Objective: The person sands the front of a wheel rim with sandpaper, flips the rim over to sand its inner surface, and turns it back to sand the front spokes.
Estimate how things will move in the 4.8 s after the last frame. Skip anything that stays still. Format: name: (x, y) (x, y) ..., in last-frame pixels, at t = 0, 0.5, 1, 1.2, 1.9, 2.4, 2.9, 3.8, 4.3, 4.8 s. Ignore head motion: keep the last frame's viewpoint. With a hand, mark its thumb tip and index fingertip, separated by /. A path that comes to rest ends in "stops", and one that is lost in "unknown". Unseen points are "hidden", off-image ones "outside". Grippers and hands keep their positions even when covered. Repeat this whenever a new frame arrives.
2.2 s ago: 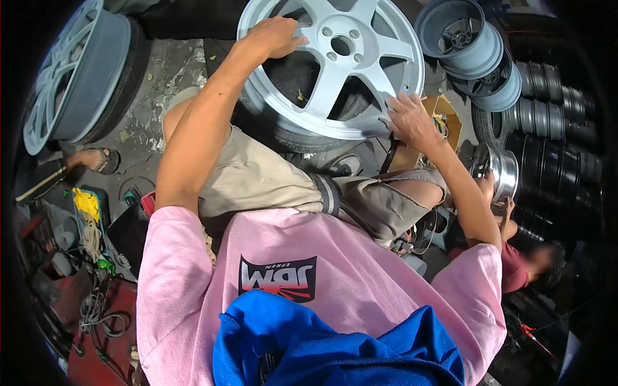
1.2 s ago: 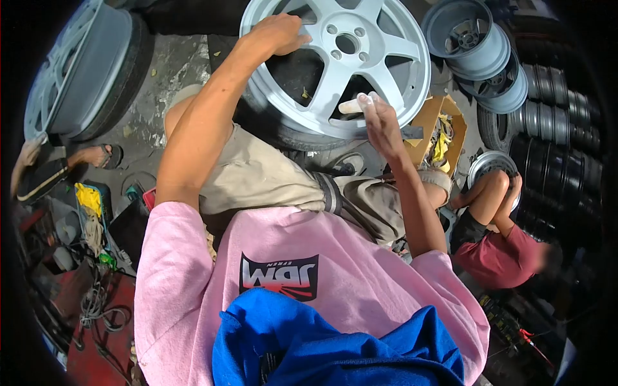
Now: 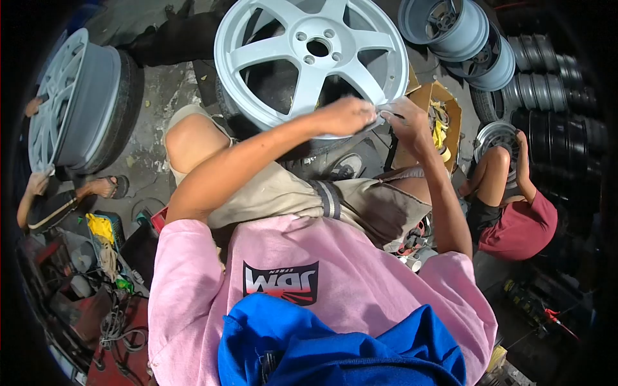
small worn whitish sandpaper piece: (380, 114) (372, 114) (331, 121) (353, 117) (320, 116) (326, 118) (323, 118) (322, 134) (325, 131) (340, 107)
left hand: (374, 118)/(375, 112) (343, 101)/(331, 111) (330, 110)/(312, 120) (313, 91)/(297, 107) (268, 39)/(262, 40) (269, 39)/(262, 41) (270, 39)/(262, 39) (274, 44)/(265, 48) (276, 43)/(267, 47) (272, 40)/(266, 38)
right hand: (388, 116)/(385, 106) (376, 118)/(372, 114) (340, 123)/(337, 123) (360, 119)/(358, 120) (325, 124)/(324, 118) (329, 125)/(327, 118) (325, 123)/(319, 122) (319, 141)/(318, 130) (320, 133)/(322, 127) (336, 113)/(342, 101)

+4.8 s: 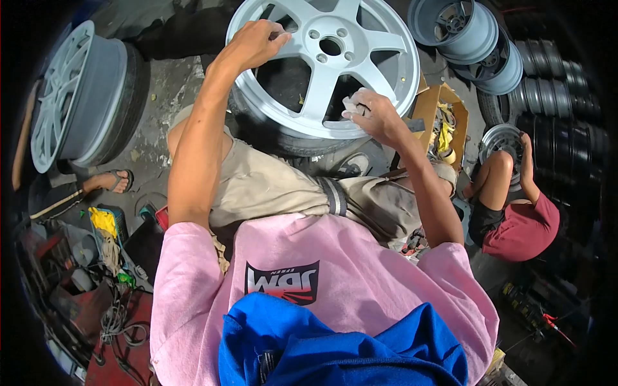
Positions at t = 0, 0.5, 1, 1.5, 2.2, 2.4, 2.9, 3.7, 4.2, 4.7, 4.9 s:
light grey six-spoke wheel rim: (325, 54) (326, 55) (327, 57) (327, 56) (327, 55) (327, 56) (329, 54) (331, 54) (341, 56) (365, 65) (350, 60)
small worn whitish sandpaper piece: (353, 107) (334, 118) (336, 116) (336, 115) (335, 116) (369, 112) (379, 110) (440, 100) (434, 103) (425, 120) (402, 129)
left hand: (287, 37)/(280, 35) (287, 38)/(277, 36) (293, 37)/(283, 35) (296, 38)/(286, 36) (308, 52)/(296, 49) (315, 56)/(302, 55) (347, 144)/(339, 141) (365, 145)/(357, 117) (375, 141)/(366, 121) (332, 137)/(330, 118) (291, 132)/(297, 115)
right hand: (349, 114)/(355, 102) (342, 125)/(334, 123) (340, 123)/(334, 118) (344, 123)/(339, 120) (342, 125)/(337, 121) (369, 115)/(362, 114) (383, 115)/(383, 116) (444, 94)/(437, 90) (429, 104)/(434, 103) (422, 124)/(421, 117) (401, 137)/(405, 131)

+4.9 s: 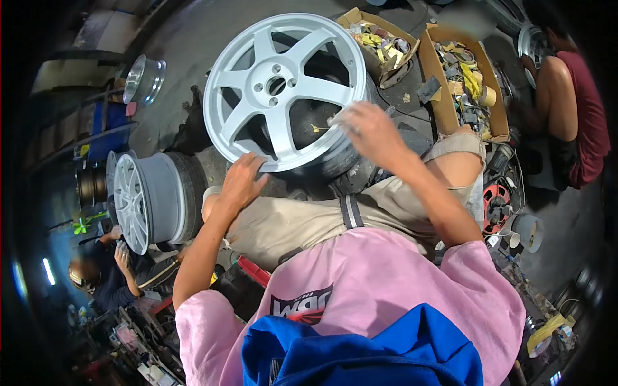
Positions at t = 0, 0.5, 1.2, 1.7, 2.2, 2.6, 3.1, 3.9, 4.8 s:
light grey six-spoke wheel rim: (283, 91) (278, 95) (286, 113) (279, 97) (274, 97) (267, 99) (295, 86) (267, 93) (277, 96)
small worn whitish sandpaper piece: (340, 120) (307, 148) (248, 47) (403, 94) (385, 80) (373, 79) (484, 114) hidden hidden
left hand: (267, 176)/(264, 162) (271, 176)/(272, 163) (211, 114)/(208, 107) (190, 110)/(194, 109) (195, 86)/(192, 109) (186, 97)/(187, 117) (198, 110)/(221, 102) (315, 165)/(297, 146) (328, 169)/(323, 163)
right hand: (345, 128)/(344, 120) (318, 163)/(309, 153) (258, 45)/(260, 53) (410, 83)/(399, 83) (394, 70)/(383, 70) (380, 69)/(373, 71) (495, 110)/(489, 113) (460, 175)/(458, 175) (432, 216)/(439, 219)

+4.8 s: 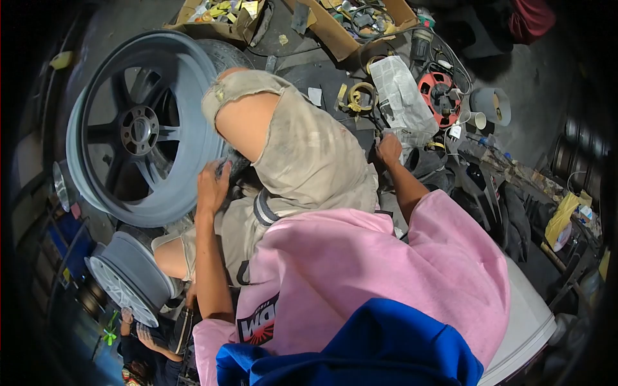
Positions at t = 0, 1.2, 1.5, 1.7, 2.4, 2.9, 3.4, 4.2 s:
light grey six-spoke wheel rim: (148, 130) (143, 133) (141, 148) stops
yellow-backed dark sandpaper sheet: hidden (372, 24) (161, 93) (160, 114) (183, 130) (174, 136) (192, 166) (171, 142)
left hand: (227, 165)/(222, 161) (189, 151)/(189, 147) (129, 143)/(149, 116) (149, 140)/(164, 136) (145, 141)/(171, 129) (168, 147)/(165, 157) (183, 159)/(184, 164) (151, 146)/(158, 142)
right hand: (375, 139)/(384, 138) (410, 9)/(406, 2) (186, 22)/(183, 8) (159, 94)/(161, 74) (200, 101)/(179, 112) (178, 123)/(183, 114) (191, 151)/(210, 146) (187, 159)/(186, 147)

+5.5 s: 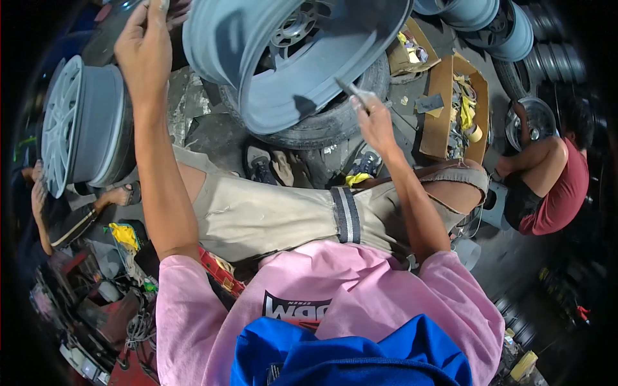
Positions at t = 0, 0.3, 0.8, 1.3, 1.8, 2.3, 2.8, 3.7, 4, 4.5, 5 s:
light grey six-spoke wheel rim: (290, 46) (292, 44) (295, 44) (277, 52) (277, 57) (275, 59) (282, 62) (289, 50) stops
yellow-backed dark sandpaper sheet: (350, 91) (313, 109) (305, 116) (321, 99) (301, 103) (288, 106) (296, 93) (311, 86) (311, 89) (304, 86) (303, 101)
left hand: outside (185, 41)/(189, 52) (201, 27)/(198, 43) outside/(197, 8) outside outside outside outside stops
right hand: (354, 100)/(355, 88) (319, 117)/(319, 105) (316, 119)/(314, 107) (319, 109)/(318, 92) (300, 117)/(304, 100) (293, 114)/(294, 98) (293, 102)/(297, 89) (303, 93)/(303, 86) (303, 97)/(304, 90) (298, 101)/(298, 94) (298, 106)/(296, 98)

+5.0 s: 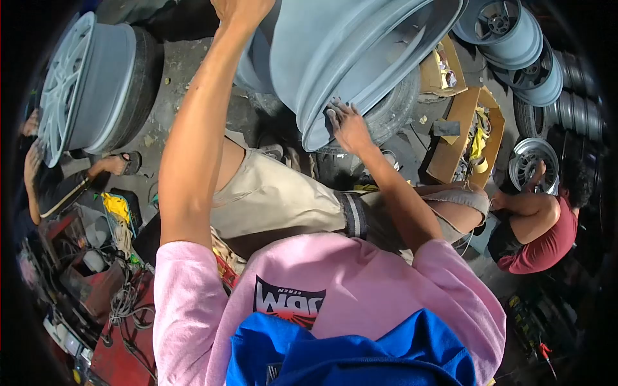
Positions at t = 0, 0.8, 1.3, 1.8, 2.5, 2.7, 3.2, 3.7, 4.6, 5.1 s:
yellow-backed dark sandpaper sheet: (333, 107) (347, 88) (336, 99) (343, 88) (339, 93) (342, 93) (329, 103) (340, 93) (318, 99) (422, 108)
right hand: (327, 112)/(326, 101) (339, 99)/(334, 87) (333, 109)/(333, 97) (335, 100)/(335, 86) (336, 103)/(336, 90) (338, 103)/(339, 90) (319, 110)/(318, 96) (340, 106)/(339, 90) (321, 111)/(317, 96) (423, 104)/(413, 110)

